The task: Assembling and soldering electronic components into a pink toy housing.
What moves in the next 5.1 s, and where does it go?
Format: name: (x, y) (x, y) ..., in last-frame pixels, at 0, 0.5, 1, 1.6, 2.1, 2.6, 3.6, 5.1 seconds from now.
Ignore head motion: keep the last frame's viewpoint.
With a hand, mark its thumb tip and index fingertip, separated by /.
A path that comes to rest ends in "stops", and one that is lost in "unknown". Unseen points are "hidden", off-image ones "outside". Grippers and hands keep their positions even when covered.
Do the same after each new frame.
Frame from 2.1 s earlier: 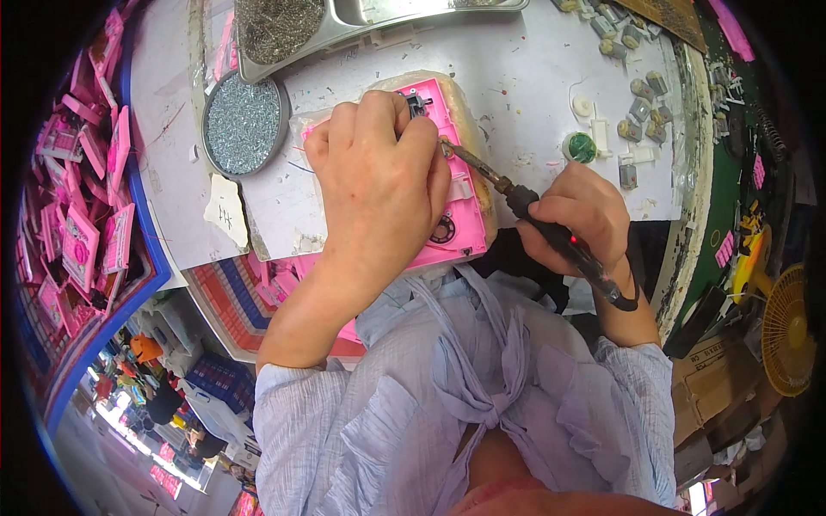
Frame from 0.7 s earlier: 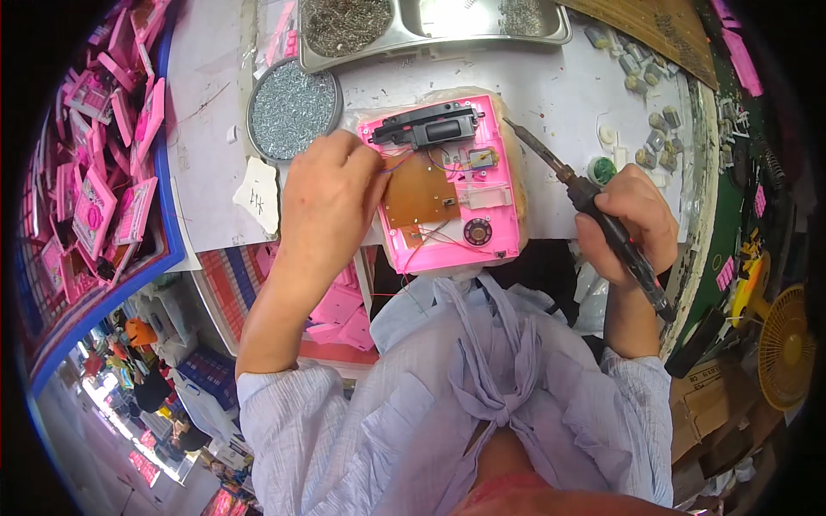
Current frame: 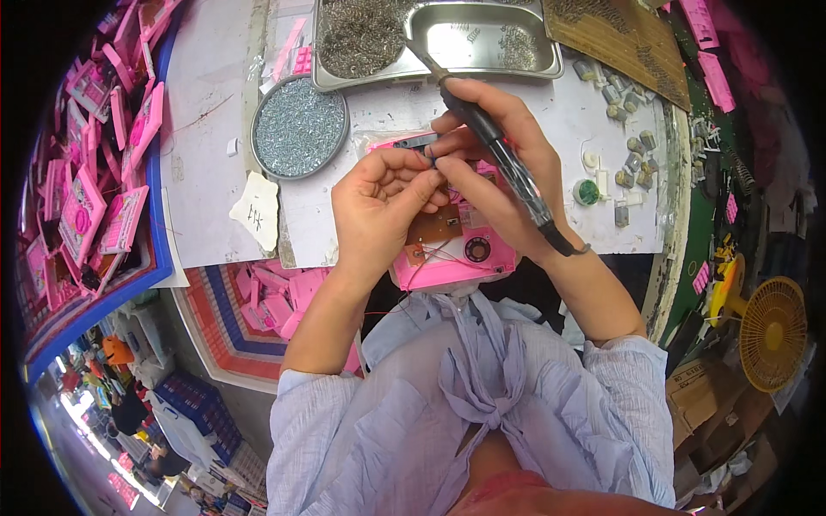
black soldering iron: (488, 133) (490, 151) (545, 218) (522, 223) (527, 226) (524, 223) (538, 227) (494, 173)
left hand: (431, 173)/(426, 163) (432, 178)/(427, 173) (430, 183)/(421, 181) (429, 184)/(422, 182) (429, 184)/(422, 180) (428, 180)/(421, 180) (429, 176)/(425, 179) (460, 209)/(454, 204)
right hand: (448, 161)/(448, 90) (461, 176)/(462, 117) (528, 231)/(542, 202) (510, 233)/(513, 210) (516, 235)/(517, 222) (509, 225)/(511, 208) (521, 232)/(529, 213) (479, 200)/(473, 150)

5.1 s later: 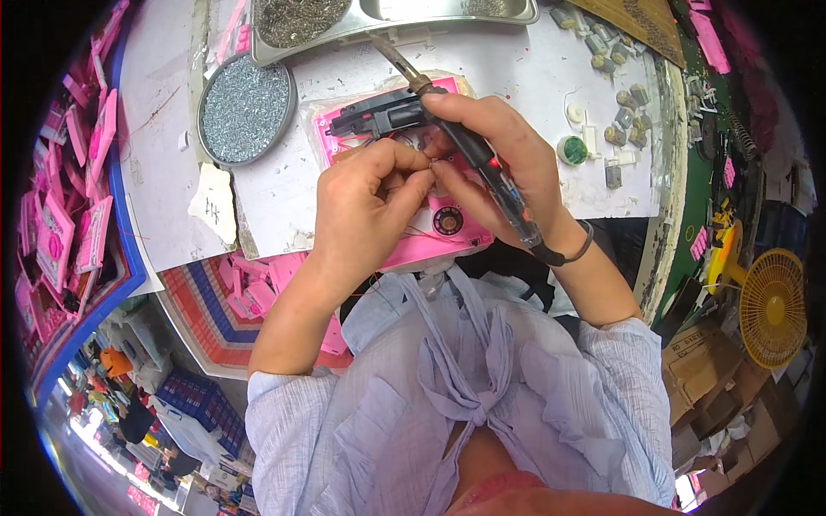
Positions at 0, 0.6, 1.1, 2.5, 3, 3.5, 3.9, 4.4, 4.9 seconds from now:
black soldering iron: (460, 132) (586, 233) (545, 244) (551, 246) (562, 243) (621, 233) (759, 217) hidden hidden
left hand: (426, 176)/(419, 170) (428, 209)/(432, 195) (424, 213)/(433, 198) (430, 217)/(441, 203) (431, 217)/(442, 203) (428, 242)/(446, 223) (437, 229)/(433, 213) (389, 230)/(381, 201) (414, 228)/(426, 204)
right hand: (444, 164)/(429, 105) (572, 246)/(579, 212) (532, 251)/(530, 227) (539, 253)/(537, 229) (546, 249)/(548, 228) (618, 241)/(624, 211) (768, 212)/(770, 212) (749, 178)/(744, 168) (465, 146)/(481, 135)

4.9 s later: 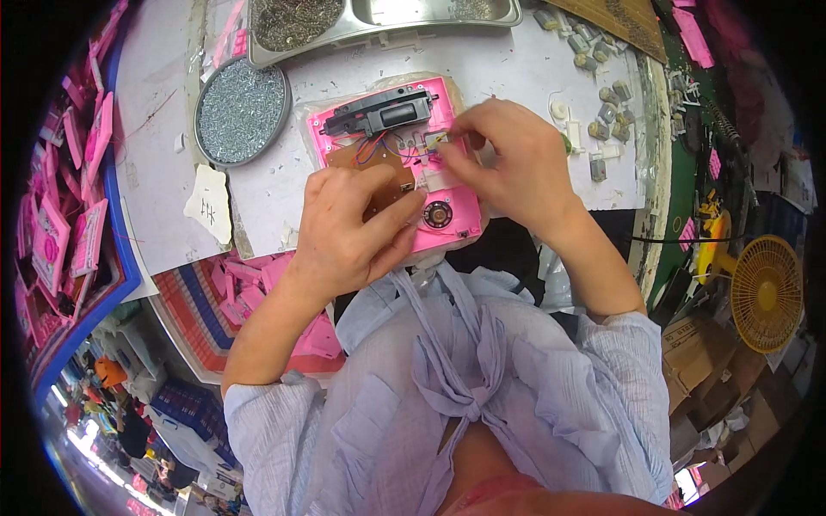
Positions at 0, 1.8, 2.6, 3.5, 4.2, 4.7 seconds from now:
pink plastic back cover: hidden hidden (355, 84) (397, 166) (404, 169) (395, 174)
left hand: (404, 224)/(415, 200) (422, 119)/(416, 96) (225, 116)/(264, 53) (382, 225)/(320, 159) (238, 129)/(228, 118) (222, 131)/(220, 130)

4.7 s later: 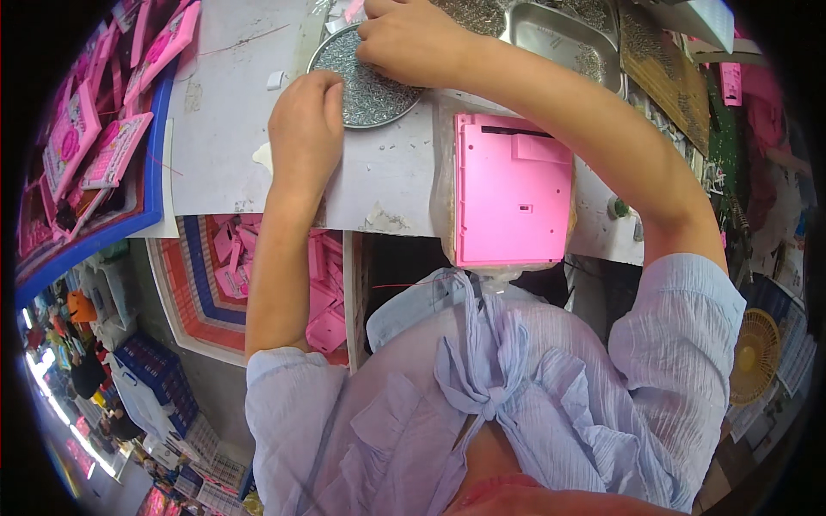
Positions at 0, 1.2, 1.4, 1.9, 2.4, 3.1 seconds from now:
left hand: (339, 85)/(334, 83) (355, 107)/(345, 103) (362, 96)/(356, 96) (348, 88)/(336, 90) (461, 161)/(460, 161) (503, 220)/(495, 220)
right hand: (375, 58)/(382, 53) (360, 61)/(366, 55) (358, 45)/(362, 39) (556, 126)/(555, 120) (566, 175)/(571, 142) (564, 201)/(569, 191)

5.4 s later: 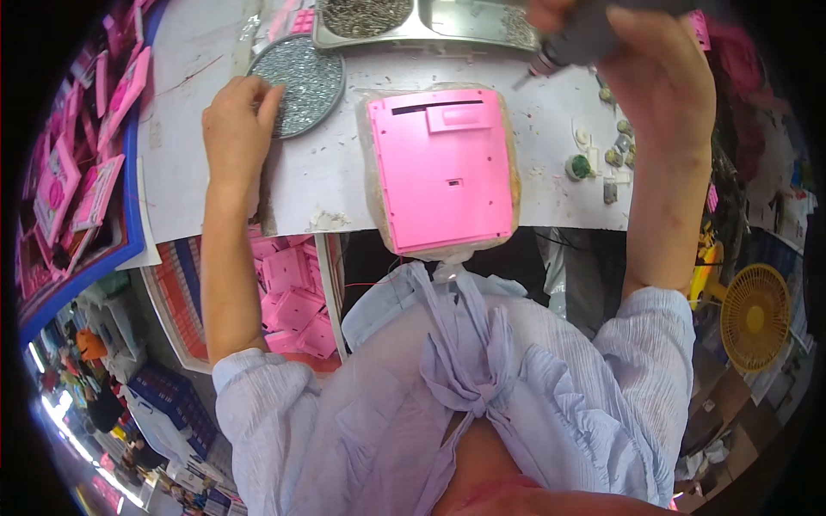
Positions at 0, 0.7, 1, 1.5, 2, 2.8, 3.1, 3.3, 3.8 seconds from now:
gray electric screwdriver: (617, 21) (684, 226) (679, 234) (620, 333) (662, 248) (687, 257) (690, 249) (676, 248) (606, 299)
left hand: (279, 87)/(266, 94) (456, 210)/(455, 198) (460, 218)/(463, 206) (443, 194)/(444, 186) (444, 197)/(446, 190) (484, 219)/(488, 206) (487, 230)/(484, 222) (470, 211)/(473, 197) (446, 193)/(453, 175)
right hand: (647, 27)/outside (647, 269)/(623, 165) (627, 269)/(610, 188) (525, 303)/(552, 275) (594, 269)/(597, 220) (663, 323)/(653, 244) (653, 307)/(640, 232) (626, 278)/(611, 212) (494, 251)/(522, 237)

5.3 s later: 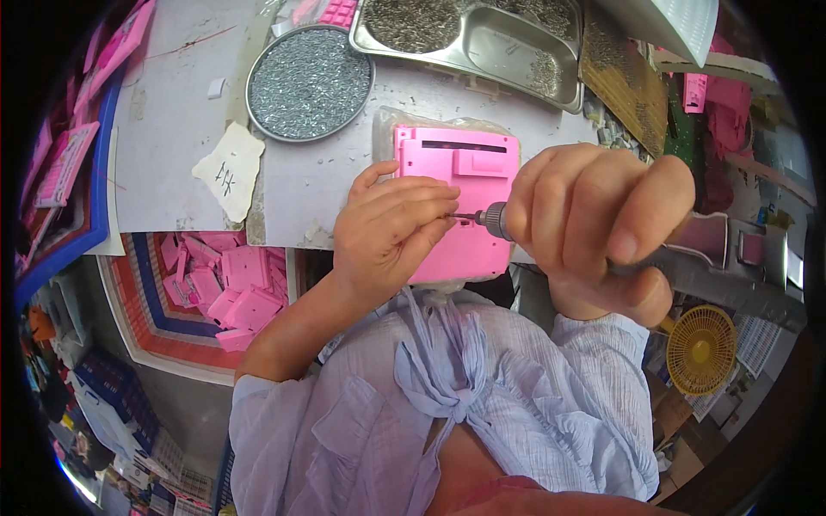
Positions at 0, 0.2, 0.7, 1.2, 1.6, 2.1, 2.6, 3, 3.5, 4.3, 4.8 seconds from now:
gray electric screwdriver: (684, 252) (665, 253) (582, 73) (598, 144) (588, 178) (573, 287) (539, 326) (526, 321) (593, 386) (563, 440) (528, 381)
left hand: (446, 223)/(450, 209) (437, 220)/(433, 212) (313, 109)/(307, 99) (331, 104)/(318, 107) (398, 184)/(393, 178) (379, 185)/(372, 163) (322, 106)/(313, 100) (321, 87)/(309, 87) (403, 273)/(402, 263) (395, 267)/(417, 287) (409, 225)/(430, 204)
right hand: (648, 323)/(627, 250) (631, 317)/(601, 236) (464, 83)/(456, 75) (458, 153)/(488, 140) (445, 180)/(444, 137) (505, 302)/(477, 220) (407, 331)/(430, 281) (383, 290)/(403, 282) (567, 428)/(553, 363) (516, 476)/(511, 411) (418, 373)/(438, 335)

